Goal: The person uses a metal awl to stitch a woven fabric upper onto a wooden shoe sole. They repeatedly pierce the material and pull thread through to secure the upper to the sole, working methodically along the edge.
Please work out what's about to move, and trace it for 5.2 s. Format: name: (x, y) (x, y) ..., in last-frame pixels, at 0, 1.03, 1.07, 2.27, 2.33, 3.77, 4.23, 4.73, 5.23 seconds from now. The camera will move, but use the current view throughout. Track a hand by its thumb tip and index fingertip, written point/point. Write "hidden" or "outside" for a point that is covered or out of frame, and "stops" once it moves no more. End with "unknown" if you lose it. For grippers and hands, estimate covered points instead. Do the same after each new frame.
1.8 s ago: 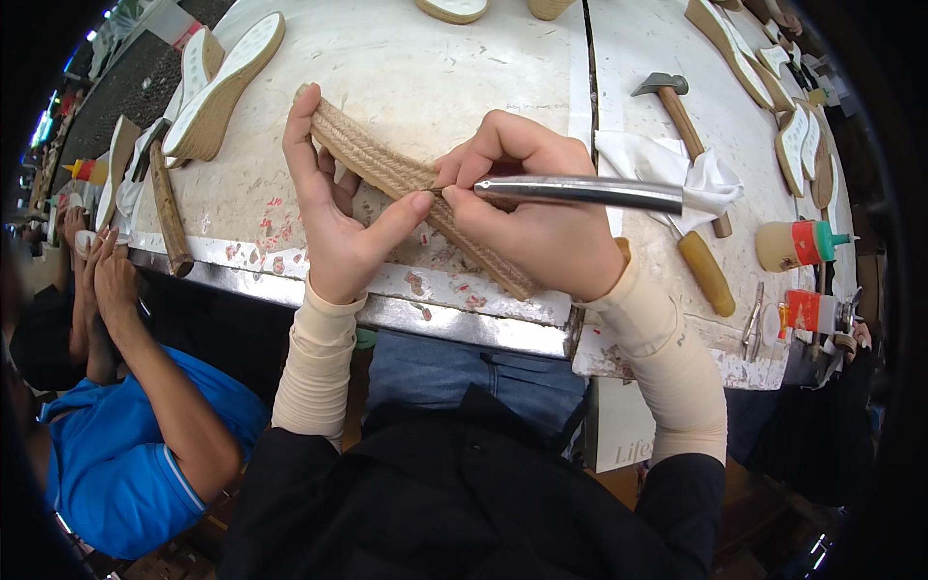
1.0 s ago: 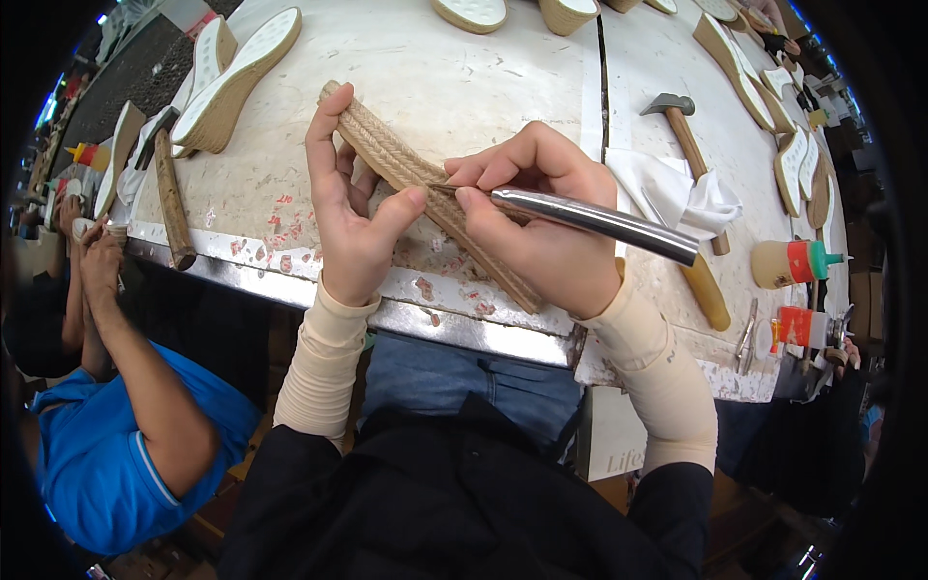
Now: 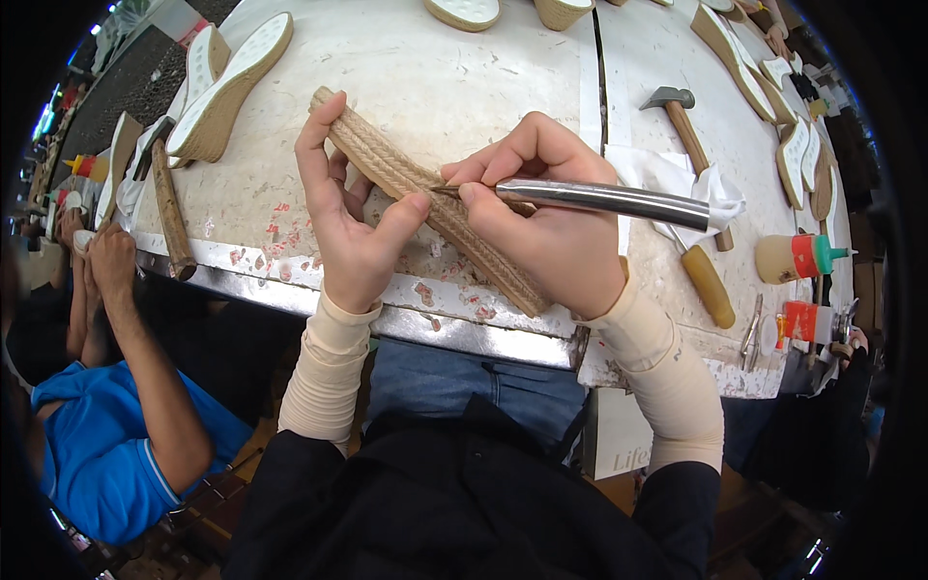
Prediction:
metal-handled awl: (583, 196) (592, 188) (598, 186) (589, 277) (588, 278) (586, 251) (611, 192) (601, 181) (599, 182)
jute-wrapped wedge sole: (428, 200) (436, 208) (436, 208) (432, 205) (432, 205) (433, 198) (445, 200) stops
left hand: (419, 193)/(335, 95) (413, 190)/(335, 98) (413, 191)/(334, 98) (436, 205)/(348, 102) (434, 204)/(346, 104) (437, 197)/(353, 98) stops
right hand: (469, 191)/(495, 184) (475, 195)/(500, 186) (482, 190)/(507, 183) (490, 230)/(514, 227) (491, 231)/(513, 228) (485, 212)/(502, 206) (502, 186)/(523, 177) (498, 186)/(521, 175) (494, 187)/(512, 179)

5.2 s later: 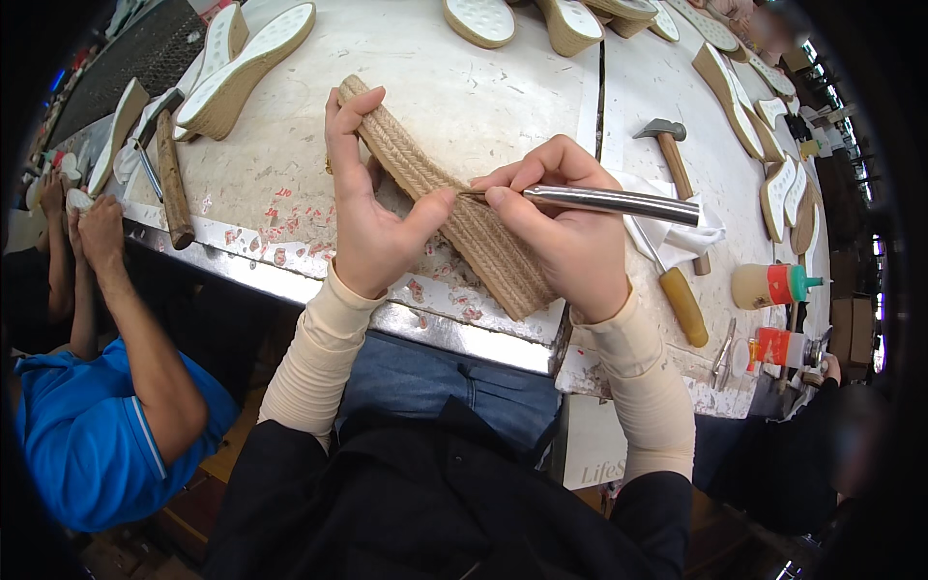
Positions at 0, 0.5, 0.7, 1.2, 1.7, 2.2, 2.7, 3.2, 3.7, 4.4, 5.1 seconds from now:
metal-handled awl: (592, 199) (587, 232) (629, 196) (605, 180) (591, 164) (602, 170) (588, 158) (592, 152) (601, 178) (598, 186) (588, 164)
jute-wrapped wedge sole: (450, 203) (449, 210) (469, 219) (469, 222) stops
left hand: (444, 195)/(374, 92) (468, 224)/(404, 95) (473, 230)/(419, 95) (465, 217)/(443, 82) (467, 221)/(414, 68) (459, 220)/(434, 80) (465, 226)/(433, 78) (460, 219)/(434, 81) (460, 219)/(434, 84) (460, 223)/(432, 83) (452, 223)/(434, 85)
right hand: (495, 194)/(512, 188) (487, 210)/(506, 201) (532, 181)/(552, 173) (515, 200)/(549, 171) (502, 197)/(534, 167) (508, 203)/(535, 173) (501, 198)/(525, 166) (512, 186)/(541, 149) (502, 208)/(528, 172) (499, 212)/(526, 177) (509, 199)/(539, 162)

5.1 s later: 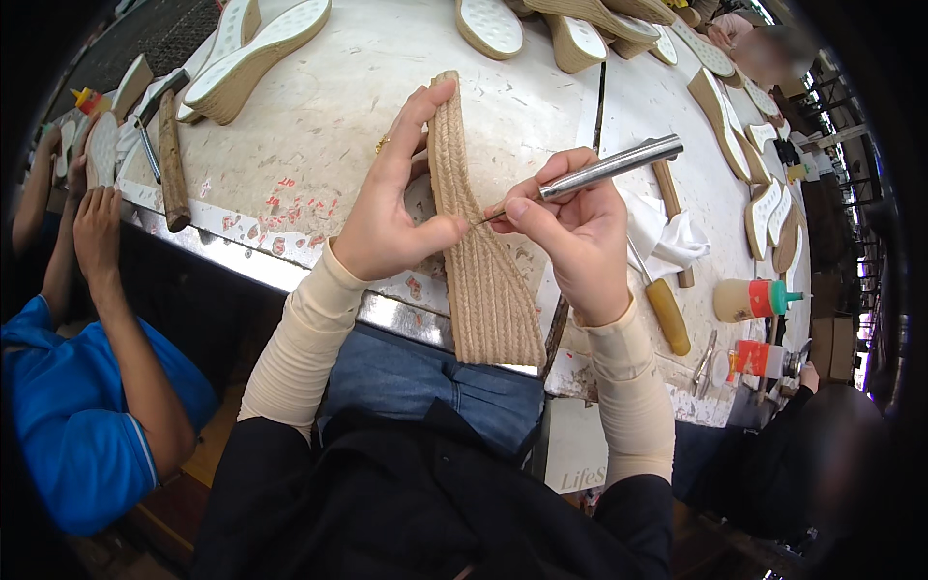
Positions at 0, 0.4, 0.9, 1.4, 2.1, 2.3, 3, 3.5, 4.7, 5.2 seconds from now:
metal-handled awl: (589, 175) (595, 189) (616, 146) (600, 210) (620, 161) (636, 160) (655, 160) (660, 160) (660, 163) (699, 181)
jute-wrapped wedge sole: (465, 225) (466, 225) (457, 225) (445, 223) (419, 205) (414, 178) (401, 178) (370, 211) (415, 221) outside
left hand: (454, 224)/(449, 89) (465, 228)/(453, 89) (477, 231)/(449, 87) (470, 226)/(430, 86) (463, 195)/(387, 75) (412, 155)/(305, 84) (347, 70)/(352, 82) (326, 116)/(347, 78) (384, 114)/(380, 140) unknown
right hand: (512, 204)/(543, 171) (498, 214)/(523, 180) (536, 163)/(566, 130) (508, 209)/(536, 192) (562, 161)/(574, 149) (582, 151)/(593, 143) (606, 148)/(619, 143) (613, 147)/(623, 141) (614, 148)/(625, 143) (662, 149)/(670, 150)

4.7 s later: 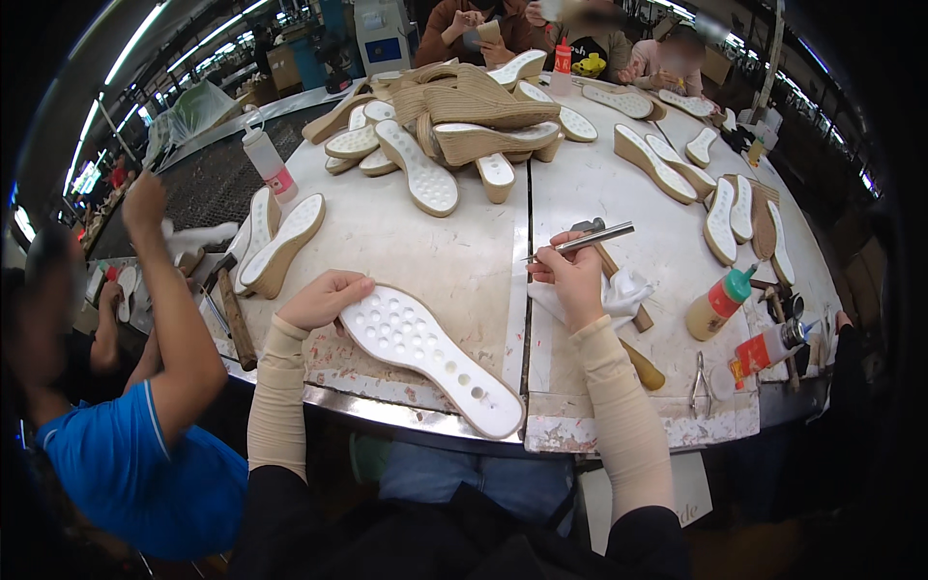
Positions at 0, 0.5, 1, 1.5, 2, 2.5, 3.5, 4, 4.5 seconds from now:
metal-handled awl: (583, 241) (618, 236) (596, 238) (610, 220) (650, 200) (664, 208) (678, 210) (696, 158) (669, 188)
jute-wrapped wedge sole: (429, 355) (418, 42) (420, 71) stops
jute-wrapped wedge sole: (652, 164) (652, 164) (652, 164) (652, 164) (652, 164) (652, 164) (661, 169) (662, 165) (537, 245)
left hand: (371, 283)/(376, 300) (338, 51)/(348, 59) (515, 234)/(518, 227) (512, 263)/(514, 282) (518, 275)/(513, 282) (517, 279)/(512, 282) (519, 281)/(515, 281) (521, 278)/(517, 275) (475, 313)/(400, 219)
right hand: (541, 248)/(551, 240) (575, 230)/(586, 225) (550, 240)/(560, 234) (563, 225)/(569, 220) (643, 183)/(645, 185) (669, 209)/(668, 200) (666, 207)/(682, 201) (668, 158)/(690, 163) (637, 212)/(645, 194)

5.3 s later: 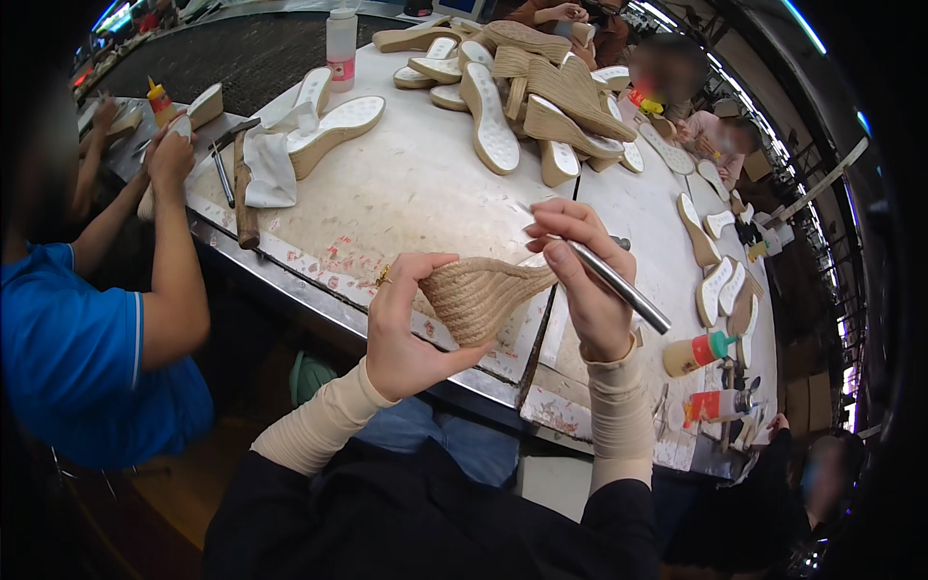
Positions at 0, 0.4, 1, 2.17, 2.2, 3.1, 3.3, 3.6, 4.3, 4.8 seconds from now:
metal-handled awl: (606, 275) (559, 295) (524, 291) (502, 321) (502, 321) (503, 309) (505, 308) (503, 282) stops
jute-wrapped wedge sole: (500, 290) (479, 283) (466, 282) (457, 274) stops
left hand: (482, 337)/(453, 259) (459, 333)/(418, 269) (420, 308)/(419, 285) (415, 312)/(419, 294) (415, 312)/(419, 294) (423, 312)/(416, 291) (421, 313)/(415, 292) (417, 311)/(416, 291) (413, 307)/(417, 290) (415, 302)/(415, 291)
right hand: (548, 245)/(536, 214) (497, 265)/(488, 257) (459, 301)/(464, 297) (437, 309)/(452, 306) (436, 310)/(452, 307) (436, 306)/(451, 299) (434, 303)/(448, 300) (435, 298)/(448, 288) stops

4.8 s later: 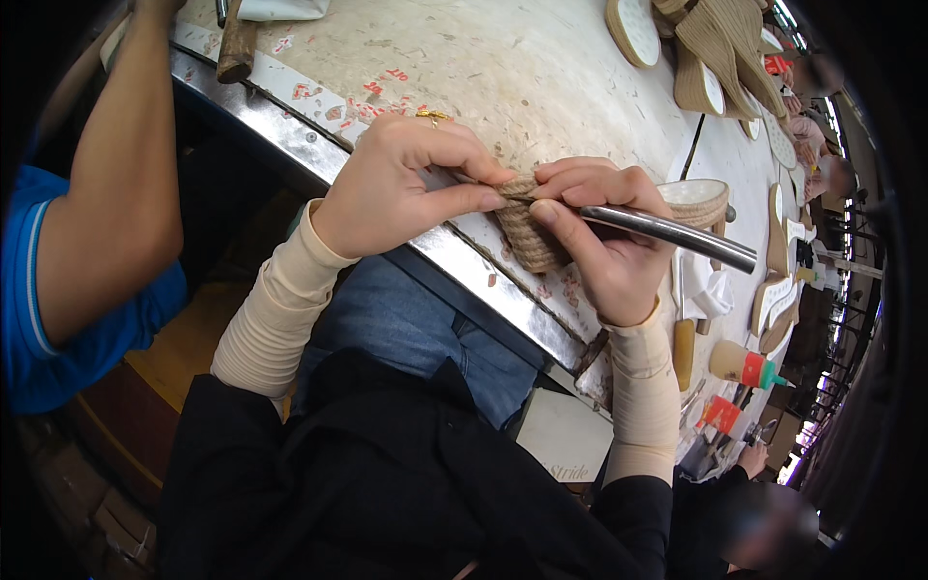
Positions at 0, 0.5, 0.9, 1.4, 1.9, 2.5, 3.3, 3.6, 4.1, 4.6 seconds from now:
metal-handled awl: (650, 228) (652, 209) (659, 206) (646, 223) (650, 224) (653, 187) (661, 201) (660, 221) (658, 221) (668, 205)
right hand: (536, 210)/(568, 200) (529, 195)/(557, 181) (538, 204)/(600, 174) (531, 200)/(591, 187) (536, 205)/(594, 190) (528, 191)/(588, 165) (539, 197)/(616, 168) (537, 204)/(608, 178) (538, 204)/(610, 187) (549, 197)/(615, 177)

